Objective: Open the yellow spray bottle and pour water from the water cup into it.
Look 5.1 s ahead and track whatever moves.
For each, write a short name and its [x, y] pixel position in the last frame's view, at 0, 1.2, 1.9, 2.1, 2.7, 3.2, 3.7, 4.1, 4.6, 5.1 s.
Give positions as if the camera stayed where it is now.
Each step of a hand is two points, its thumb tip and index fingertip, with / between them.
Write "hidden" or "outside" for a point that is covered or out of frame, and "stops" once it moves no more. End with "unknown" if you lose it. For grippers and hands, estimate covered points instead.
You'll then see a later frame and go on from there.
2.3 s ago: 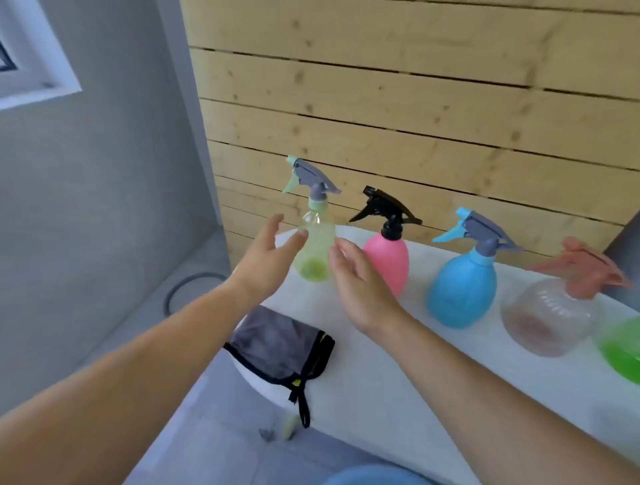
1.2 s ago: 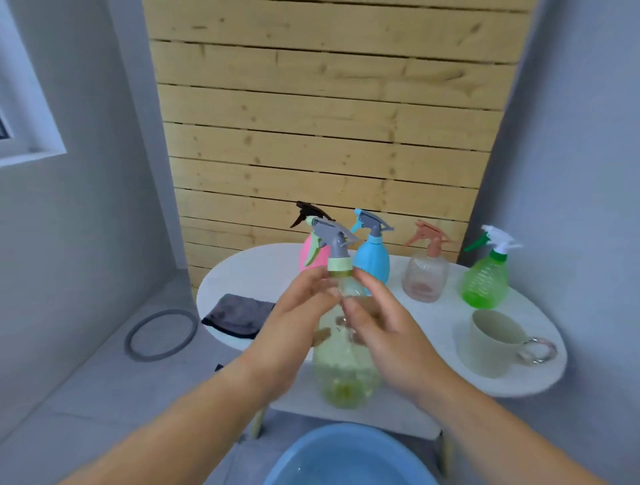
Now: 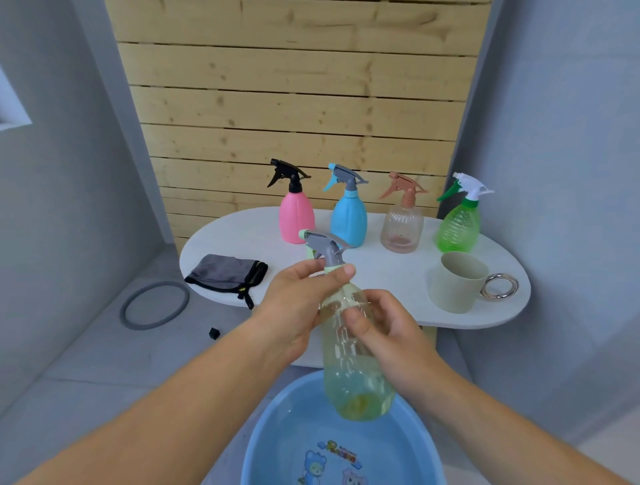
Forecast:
translucent yellow bottle: [354, 355] [386, 367] [381, 319] [386, 317] [375, 367] [342, 390] [328, 407] [321, 417] [318, 413] [309, 398]
grey and pale green spray head: [326, 248] [334, 231] [359, 277] stops
cream cup with metal ring handle: [458, 282] [458, 282] [458, 282] [458, 282] [453, 281] [422, 309] [384, 433] [371, 456] [375, 460] [362, 436]
left hand: [349, 268]/[342, 266] [341, 253]/[329, 236] [359, 258]/[355, 261] [383, 312]/[384, 281] [385, 371]/[383, 335] [350, 398]/[351, 353] [340, 427]/[328, 375] [332, 433]/[321, 384] [329, 428]/[318, 380] [318, 411]/[310, 366]
right hand: [347, 310]/[347, 301] [367, 357]/[376, 329] [375, 304]/[386, 283] [386, 295]/[388, 276] [500, 290]/[504, 280] [478, 331]/[480, 345] [398, 434]/[401, 449] [389, 452]/[394, 468] [387, 453]/[394, 473] [379, 436]/[388, 457]

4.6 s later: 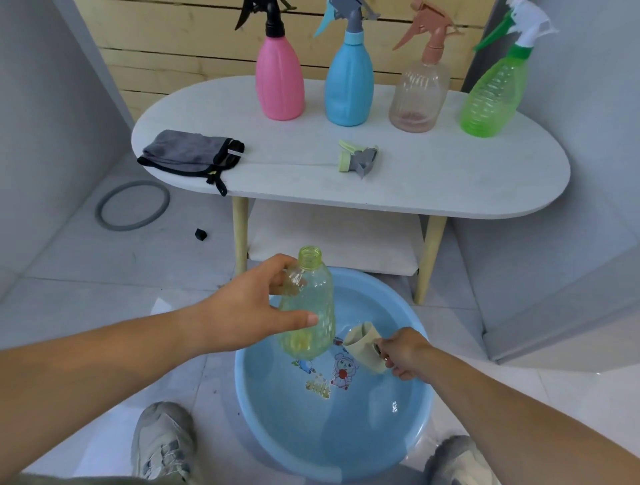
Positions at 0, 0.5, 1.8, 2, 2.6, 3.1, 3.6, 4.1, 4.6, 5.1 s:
translucent yellow bottle: [307, 307] [296, 292] [301, 285] [301, 285] [301, 291] [302, 292] [302, 293] stops
cream cup with metal ring handle: [366, 347] [355, 328] [361, 194] [360, 192] [362, 191] [364, 185] [366, 183] [366, 179] stops
left hand: [319, 322]/[307, 273] [306, 305]/[297, 259] [320, 297]/[303, 249] [319, 297]/[302, 248] [320, 305]/[305, 257] [318, 303]/[306, 257] [319, 304]/[307, 259] [318, 306]/[307, 259] [319, 306]/[308, 261] [324, 313]/[308, 263]
right hand: [379, 341]/[385, 358] [373, 328]/[380, 346] [441, 205]/[435, 236] [436, 203]/[433, 236] [435, 202]/[433, 229] [436, 200]/[434, 223] [436, 199]/[430, 215] [437, 198]/[428, 212] [434, 199]/[425, 207] [433, 205]/[424, 210]

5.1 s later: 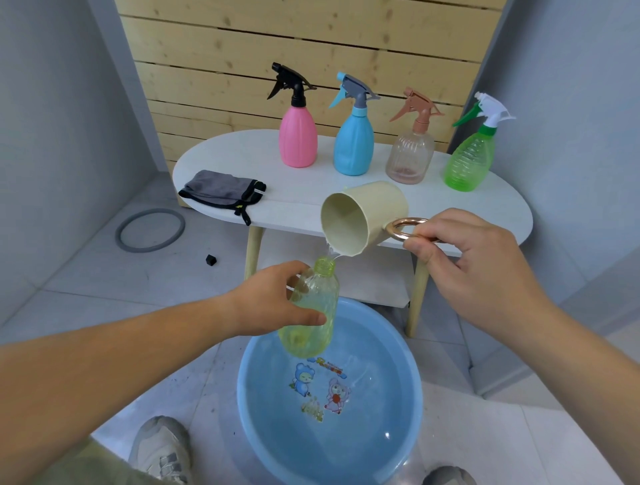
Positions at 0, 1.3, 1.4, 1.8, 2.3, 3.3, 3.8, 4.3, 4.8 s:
translucent yellow bottle: [311, 310] [317, 305] [318, 306] [316, 293] [318, 310] [309, 302] [293, 279] [315, 294] [326, 296]
cream cup with metal ring handle: [363, 217] [355, 212] [354, 212] [360, 265] [358, 365] [348, 356] [353, 294] [368, 226] [378, 216]
left hand: [328, 321]/[316, 283] [332, 314]/[319, 274] [332, 313]/[320, 273] [327, 305]/[324, 269] [327, 324]/[323, 284] [319, 313]/[316, 280] [307, 286]/[302, 253] [334, 297]/[325, 271] [344, 304]/[333, 278]
right hand: [412, 239]/[406, 243] [406, 246]/[403, 246] [404, 246]/[401, 247] [403, 268]/[399, 294] [374, 361]/[377, 376] [365, 355]/[370, 372] [393, 299]/[392, 323] [431, 241]/[422, 264] [435, 237]/[434, 259]

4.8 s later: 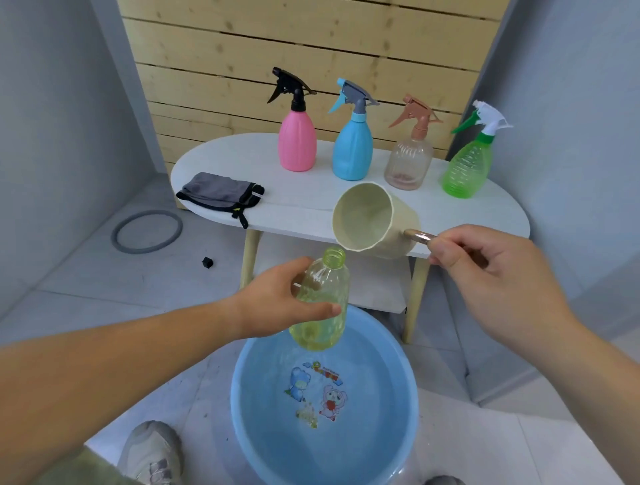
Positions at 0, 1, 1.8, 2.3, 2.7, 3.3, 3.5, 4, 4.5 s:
cream cup with metal ring handle: [375, 221] [372, 217] [376, 214] [375, 211] [374, 208] [365, 207] [360, 209] [361, 255] [352, 361]
right hand: [432, 243]/[431, 265] [423, 241]/[421, 251] [428, 241]/[419, 249] [428, 241]/[423, 250] [426, 244]/[421, 249] [418, 251]/[417, 251] [414, 253]/[411, 253] [410, 267]/[400, 291] [368, 358]/[370, 376]

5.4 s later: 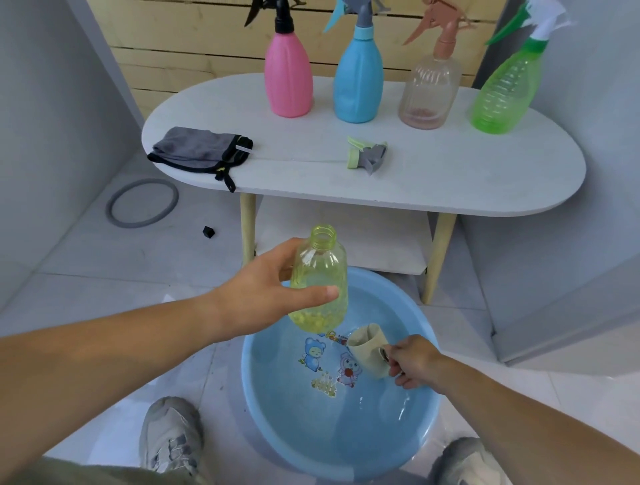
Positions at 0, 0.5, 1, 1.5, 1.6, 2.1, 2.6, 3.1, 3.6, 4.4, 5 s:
translucent yellow bottle: [319, 282] [305, 278] [298, 276] [321, 287] [321, 287] [324, 287] stops
cream cup with metal ring handle: [370, 350] [353, 323] [381, 230] [376, 184] [377, 181] [384, 173] [387, 173] [388, 171] [387, 168] [387, 160] [387, 159]
left hand: [336, 292]/[328, 256] [324, 287]/[317, 249] [319, 282]/[309, 245] [343, 295]/[331, 256] [342, 294]/[331, 255] [344, 294]/[333, 255] [345, 293]/[335, 259] [345, 291]/[334, 257] [344, 294]/[335, 261] [344, 295]/[334, 258] [345, 296]/[334, 255]
right hand: [389, 347]/[392, 366] [384, 326]/[386, 347] [455, 248]/[446, 279] [469, 216]/[461, 248] [462, 217]/[460, 244] [472, 211]/[461, 226] [476, 210]/[461, 226] [482, 207]/[456, 219] [475, 207]/[461, 218] [476, 208]/[462, 220] [473, 214]/[460, 219]

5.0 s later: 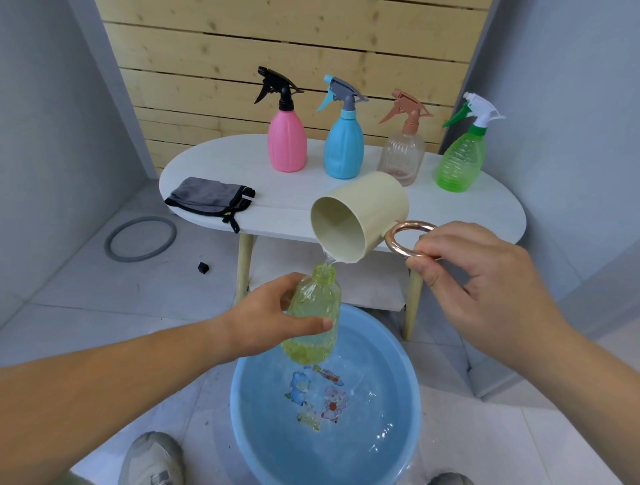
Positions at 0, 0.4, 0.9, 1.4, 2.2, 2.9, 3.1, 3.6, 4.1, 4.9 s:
translucent yellow bottle: [313, 317] [312, 317] [312, 316] [308, 321] [312, 323] [301, 313] [300, 313] [304, 319] [307, 320] [310, 324]
cream cup with metal ring handle: [360, 216] [358, 215] [339, 221] [348, 316] [351, 375] [348, 336] [357, 305] [356, 254] [359, 242] [360, 241]
left hand: [330, 321]/[322, 288] [330, 322]/[321, 288] [328, 321]/[324, 288] [325, 327]/[320, 296] [321, 333]/[320, 304] [315, 319]/[311, 286] [314, 322]/[310, 288] [319, 325]/[312, 293] [323, 325]/[316, 295] [324, 331]/[318, 301]
right hand: [418, 256]/[413, 259] [416, 258]/[412, 262] [396, 268]/[397, 272] [378, 315]/[373, 336] [365, 372]/[368, 388] [372, 337]/[377, 356] [395, 308]/[399, 333] [418, 268]/[409, 286] [418, 263]/[417, 284] [418, 262]/[409, 271]

